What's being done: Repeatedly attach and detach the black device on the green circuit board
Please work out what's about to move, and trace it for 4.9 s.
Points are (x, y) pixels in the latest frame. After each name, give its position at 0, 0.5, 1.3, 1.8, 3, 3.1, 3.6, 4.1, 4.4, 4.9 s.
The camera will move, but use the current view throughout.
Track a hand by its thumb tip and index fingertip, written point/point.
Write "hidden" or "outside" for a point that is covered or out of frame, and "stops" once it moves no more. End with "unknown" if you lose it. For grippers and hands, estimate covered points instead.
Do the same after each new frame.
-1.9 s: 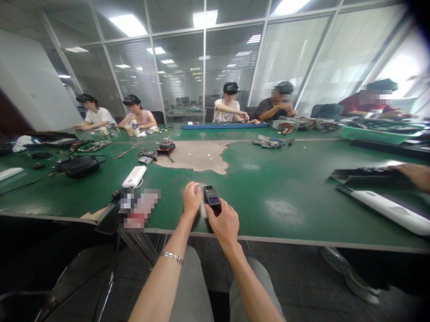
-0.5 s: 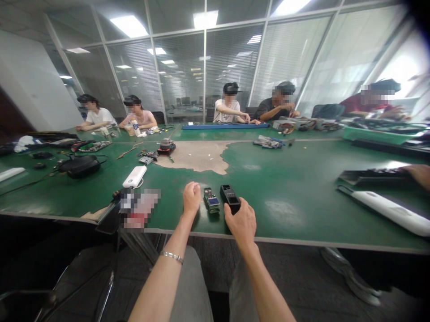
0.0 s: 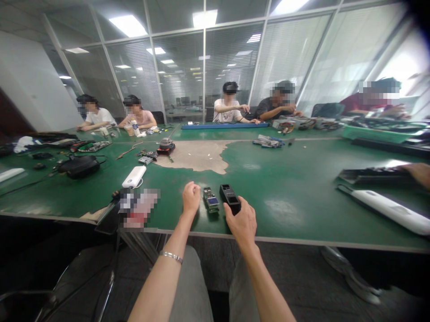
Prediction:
black plastic device casing: (230, 199) (229, 198) (207, 193) (206, 197) (208, 196) (209, 192) (231, 193) (231, 198) stops
right hand: (228, 205)/(239, 197) (227, 203)/(235, 197) (203, 199)/(212, 194) (202, 204)/(212, 197) (205, 201)/(220, 191) (206, 197)/(222, 187) (229, 200)/(242, 191) (229, 204)/(241, 196) stops

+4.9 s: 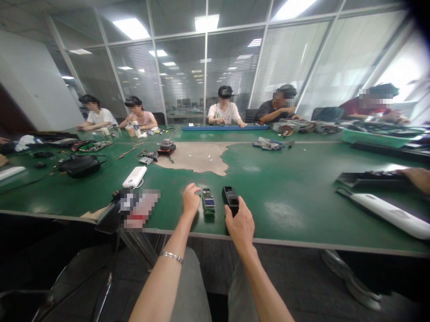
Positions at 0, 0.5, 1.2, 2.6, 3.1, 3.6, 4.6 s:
black plastic device casing: (230, 199) (219, 191) (206, 197) (207, 197) (221, 188) (231, 197) (230, 199)
left hand: (195, 196)/(202, 189) (196, 195)/(202, 189) (190, 189)/(193, 182) (193, 186)/(196, 182) (193, 184)/(196, 182) (195, 185)/(198, 184) (193, 191)/(198, 187)
right hand: (230, 207)/(240, 198) (217, 197)/(227, 189) (205, 204)/(216, 192) (204, 203)/(211, 199) (218, 195)/(227, 189) (229, 203)/(237, 197) (228, 206)/(240, 198)

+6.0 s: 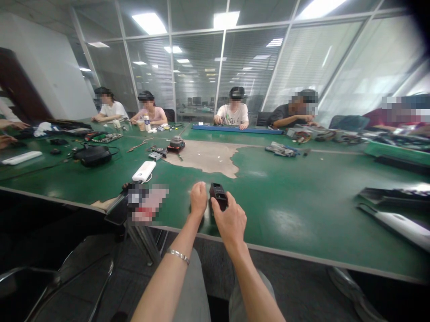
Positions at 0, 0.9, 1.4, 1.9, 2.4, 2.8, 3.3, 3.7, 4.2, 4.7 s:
black plastic device casing: (219, 196) (218, 202) (218, 202) (219, 198) (232, 192) (246, 201) (246, 205) stops
left hand: (203, 183)/(208, 186) (211, 189)/(213, 191) (205, 185)/(208, 184) (205, 187)/(207, 183) (205, 187)/(207, 183) (205, 188)/(208, 185) (204, 192)/(209, 187) (209, 194)/(212, 190) (208, 194)/(212, 190) (205, 191)/(209, 187)
right hand: (216, 200)/(227, 193) (216, 210)/(222, 206) (214, 210)/(223, 205) (216, 205)/(224, 202) (229, 200)/(237, 195) (243, 206)/(252, 204) (244, 212)/(253, 209) (242, 211)/(260, 205) (242, 213)/(252, 207) (242, 212)/(257, 206)

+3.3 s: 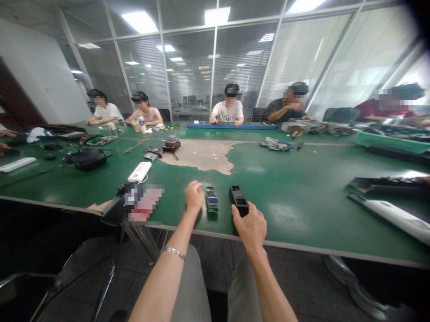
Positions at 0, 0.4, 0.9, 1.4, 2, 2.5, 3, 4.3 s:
black plastic device casing: (239, 199) (239, 199) (238, 200) (238, 200) (236, 196) (217, 192) (211, 194) (211, 199)
right hand: (237, 207)/(246, 203) (235, 206)/(252, 199) (235, 208)/(245, 202) (235, 207)/(250, 200) (234, 202)/(243, 198) (215, 198)/(223, 194) (208, 200)/(216, 200) (208, 205)/(217, 201)

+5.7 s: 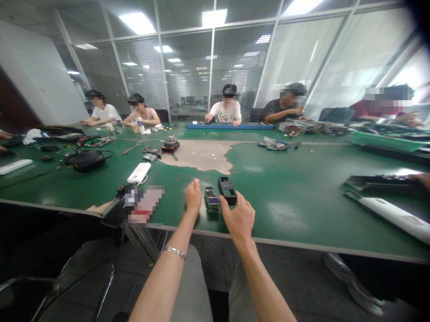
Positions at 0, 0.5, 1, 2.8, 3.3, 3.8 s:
black plastic device casing: (226, 190) (236, 197) (236, 199) (211, 194) (211, 199) (211, 198)
left hand: (196, 180)/(201, 181) (198, 181)/(204, 184) (202, 182)/(206, 188) unknown
right hand: (224, 198)/(233, 192) (234, 203)/(242, 198) (234, 206)/(242, 203) (209, 199)/(216, 198) (207, 206)/(223, 195) (209, 206)/(216, 200)

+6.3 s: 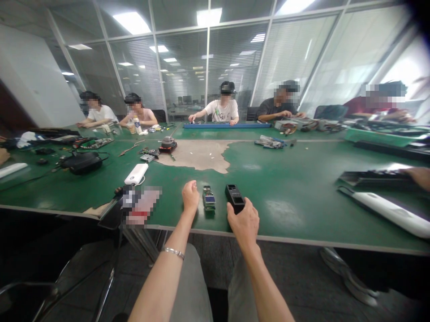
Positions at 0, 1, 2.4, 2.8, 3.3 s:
black plastic device casing: (234, 198) (234, 197) (208, 197) stops
right hand: (232, 205)/(247, 198) (232, 202)/(241, 197) (206, 204)/(215, 197) (207, 203)/(214, 198) (206, 203)/(217, 196)

